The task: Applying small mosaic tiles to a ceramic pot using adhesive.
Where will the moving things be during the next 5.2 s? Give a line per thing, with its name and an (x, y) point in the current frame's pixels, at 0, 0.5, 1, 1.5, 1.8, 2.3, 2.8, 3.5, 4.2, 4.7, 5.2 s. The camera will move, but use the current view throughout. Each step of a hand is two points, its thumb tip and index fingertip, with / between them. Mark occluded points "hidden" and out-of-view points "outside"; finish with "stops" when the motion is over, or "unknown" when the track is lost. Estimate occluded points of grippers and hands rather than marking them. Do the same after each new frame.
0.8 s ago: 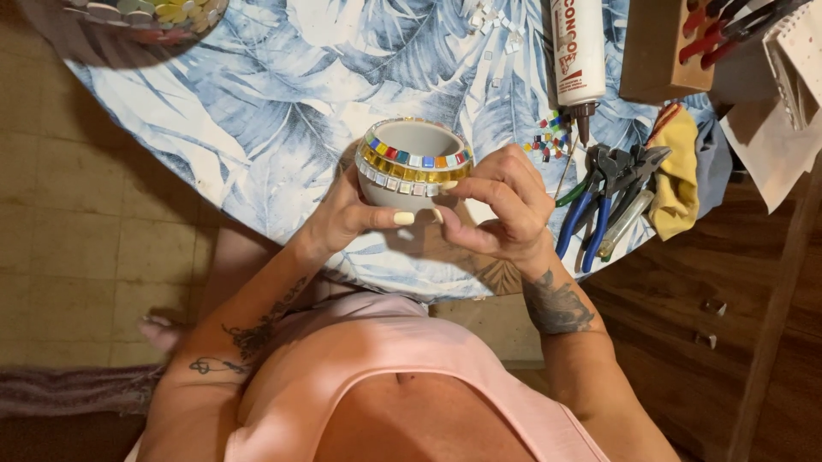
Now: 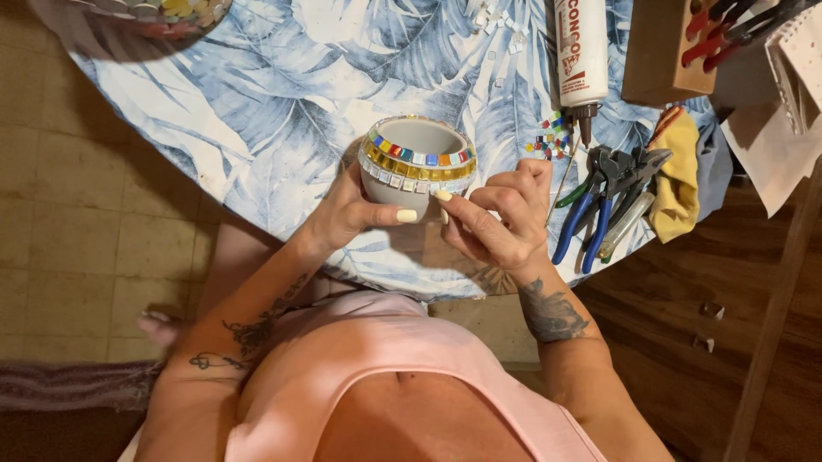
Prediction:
right hand: (452, 205)/(446, 202) (437, 198)/(446, 187) (437, 193)/(444, 189) (437, 195)/(447, 190) (438, 193)/(448, 188) (437, 193)/(447, 188) (448, 206)/(446, 211) (448, 203)/(449, 207) (448, 218)/(448, 215) stops

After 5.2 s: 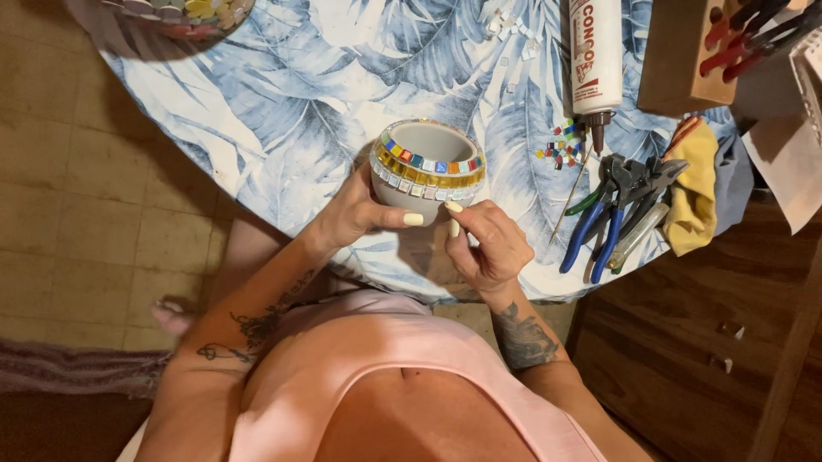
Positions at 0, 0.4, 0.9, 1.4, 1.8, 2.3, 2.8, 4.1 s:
small gray ceramic pot with mosaic tiles: (426, 168) (427, 168) (427, 167) (426, 166) (427, 168) (427, 171) (436, 180) (417, 32)
left hand: (425, 225)/(427, 150) (426, 225)/(429, 147) (426, 224)/(429, 148) (427, 224)/(429, 146) (424, 223)/(429, 153) (420, 222)/(430, 149) (427, 226)/(443, 142) (418, 96)/outside
right hand: (453, 218)/(451, 211) (450, 215)/(445, 209) (449, 216)/(445, 207) (450, 213)/(446, 207) (445, 235)/(443, 230) (477, 229)/(489, 212) (492, 125)/(446, 169) (421, 56)/(456, 63)

